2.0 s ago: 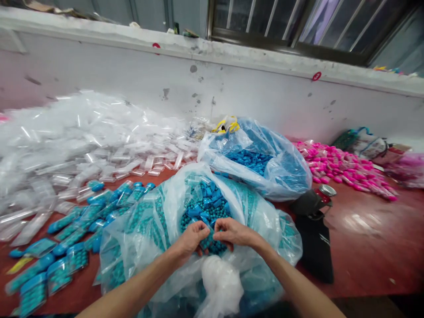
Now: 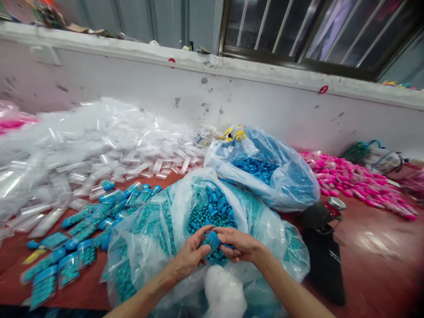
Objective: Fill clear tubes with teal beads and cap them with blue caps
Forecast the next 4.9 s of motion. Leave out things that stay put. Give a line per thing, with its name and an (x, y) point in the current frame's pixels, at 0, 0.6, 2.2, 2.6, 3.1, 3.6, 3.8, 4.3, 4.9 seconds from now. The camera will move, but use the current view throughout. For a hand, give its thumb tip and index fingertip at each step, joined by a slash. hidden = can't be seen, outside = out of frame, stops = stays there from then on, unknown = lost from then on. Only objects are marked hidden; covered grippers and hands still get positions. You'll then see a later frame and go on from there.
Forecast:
clear tube with teal beads: (208, 247) (206, 246) (130, 201) stops
blue cap: (213, 238) (209, 236) (135, 192) stops
clear tube with teal beads: hidden hidden hidden hidden (209, 243) (215, 235) (217, 233) (222, 226) (217, 230)
blue cap: hidden hidden hidden hidden hidden hidden (224, 216) (230, 217) (233, 220)
left hand: (213, 245)/(213, 227) (213, 237)/(212, 231) (141, 200)/(133, 189) (204, 235)/(204, 223) (211, 252)/(212, 251) (206, 243)/(211, 242) (214, 234)/(217, 234) (232, 225)/(231, 225) (220, 223)/(215, 223)
right hand: (216, 236)/(209, 237) (211, 232)/(215, 237) (216, 240)/(212, 233) (211, 242)/(207, 237) (210, 227)/(211, 222) (214, 223)/(214, 222) (221, 220)/(221, 218) (229, 220)/(224, 216) (231, 218)/(227, 221)

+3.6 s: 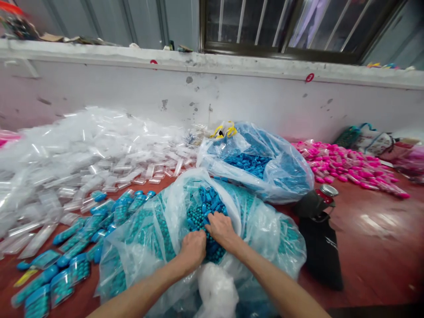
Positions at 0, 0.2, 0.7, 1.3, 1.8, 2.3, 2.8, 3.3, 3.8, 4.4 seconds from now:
clear tube with teal beads: (211, 236) (213, 232) (218, 225) (211, 230) (213, 236) (209, 236) (211, 237) (204, 241) (206, 240) (208, 242)
blue cap: hidden (217, 215) (225, 215) (227, 218) (216, 224) (210, 226) (213, 229) (205, 230) stops
left hand: (203, 244)/(208, 242) (210, 234)/(214, 234) (228, 224)/(227, 223) (214, 223)/(210, 223) (217, 232)/(213, 230) (212, 228)/(210, 220) (213, 235)/(215, 224) (210, 232)/(207, 225) (209, 231)/(205, 222) (212, 231)/(213, 228)
right hand: (209, 223)/(210, 223) (215, 220)/(215, 218) (223, 219)/(218, 215) (225, 217)/(222, 220) (221, 225)/(212, 224) (217, 228)/(211, 232) (219, 233)/(213, 232) (216, 233)/(214, 228) (207, 257)/(205, 226) (200, 257)/(208, 224)

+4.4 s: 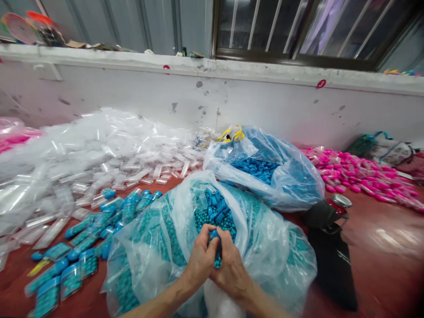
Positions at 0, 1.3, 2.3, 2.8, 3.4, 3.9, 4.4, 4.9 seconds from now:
clear tube with teal beads: hidden (181, 222) (193, 236) (203, 225) (213, 213) (204, 223) (193, 234) (197, 239)
left hand: (219, 236)/(220, 233) (175, 240)/(182, 240) (190, 240)/(189, 241) unknown
right hand: (206, 262)/(214, 228) (206, 221)/(207, 219) (222, 214)/(217, 212) (227, 233)/(221, 226) (229, 230)/(223, 219) (216, 229)/(208, 218) (225, 236)/(224, 237) (219, 233)/(217, 229)

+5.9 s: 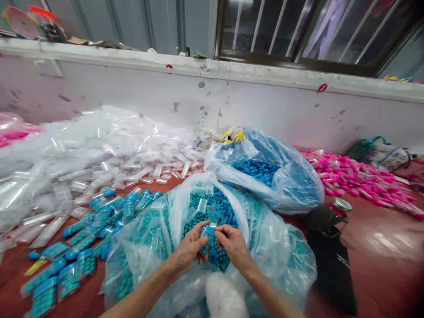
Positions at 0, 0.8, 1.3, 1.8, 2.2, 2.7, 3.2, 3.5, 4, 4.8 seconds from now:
clear tube with teal beads: hidden hidden hidden hidden hidden (202, 245) (213, 230) (213, 230) (205, 225) (198, 233)
right hand: (215, 231)/(210, 232) (216, 234)/(211, 220) (201, 259)/(206, 227) (219, 242)/(213, 233) (206, 245)/(204, 240) (220, 240)/(222, 245) (220, 246)/(217, 234) (227, 236)/(221, 235) (213, 238)/(213, 238) (225, 245)/(221, 242)

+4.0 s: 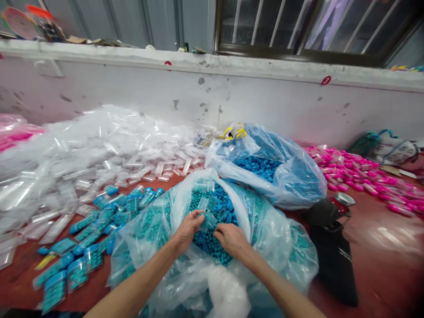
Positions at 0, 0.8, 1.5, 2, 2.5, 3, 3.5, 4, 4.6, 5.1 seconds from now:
clear tube with teal beads: (207, 222) (200, 229) (205, 233) (208, 237) (209, 236) (209, 240) (208, 240) (211, 238) (210, 242) hidden
blue cap: hidden (225, 237) (210, 224) (211, 228) (214, 226) (211, 231) (211, 231) (212, 228) (210, 232) hidden
left hand: (206, 217)/(204, 215) (205, 218)/(201, 222) (212, 228)/(207, 230) (214, 231)/(211, 224) (215, 232)/(213, 220) (216, 234)/(214, 225) (215, 232)/(213, 228) (217, 231)/(216, 219) (212, 235)/(212, 227) (178, 220)/(178, 215)
right hand: (215, 234)/(214, 234) (227, 241)/(223, 238) (216, 233)/(210, 223) (219, 233)/(212, 225) (221, 230)/(216, 226) (218, 237)/(212, 243) (226, 229)/(224, 223) (205, 260)/(212, 219) (205, 262)/(211, 223) (217, 236)/(212, 230)

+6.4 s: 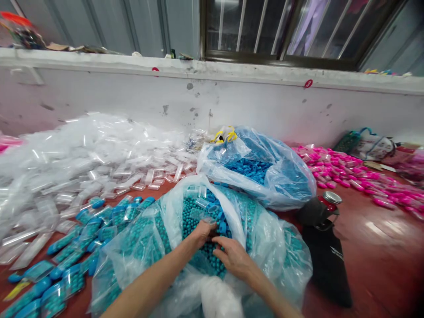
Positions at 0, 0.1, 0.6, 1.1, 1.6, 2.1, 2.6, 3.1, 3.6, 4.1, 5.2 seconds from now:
clear tube with teal beads: (208, 230) (210, 228) (199, 235) (199, 240) (200, 243) (203, 241) (199, 246) (200, 248) (199, 251) (199, 253) hidden
blue cap: hidden hidden (211, 234) (205, 225) (207, 231) (209, 232) (202, 239) (204, 239) (199, 239) (198, 240) hidden
right hand: (216, 251)/(210, 245) (217, 253)/(211, 248) (214, 245)/(212, 244) (210, 230)/(207, 226) (211, 231)/(209, 242) (213, 233)/(215, 246) (209, 242)/(211, 252) (212, 240)/(212, 232) (194, 275)/(198, 232) (191, 280)/(197, 233) (217, 232)/(215, 232)

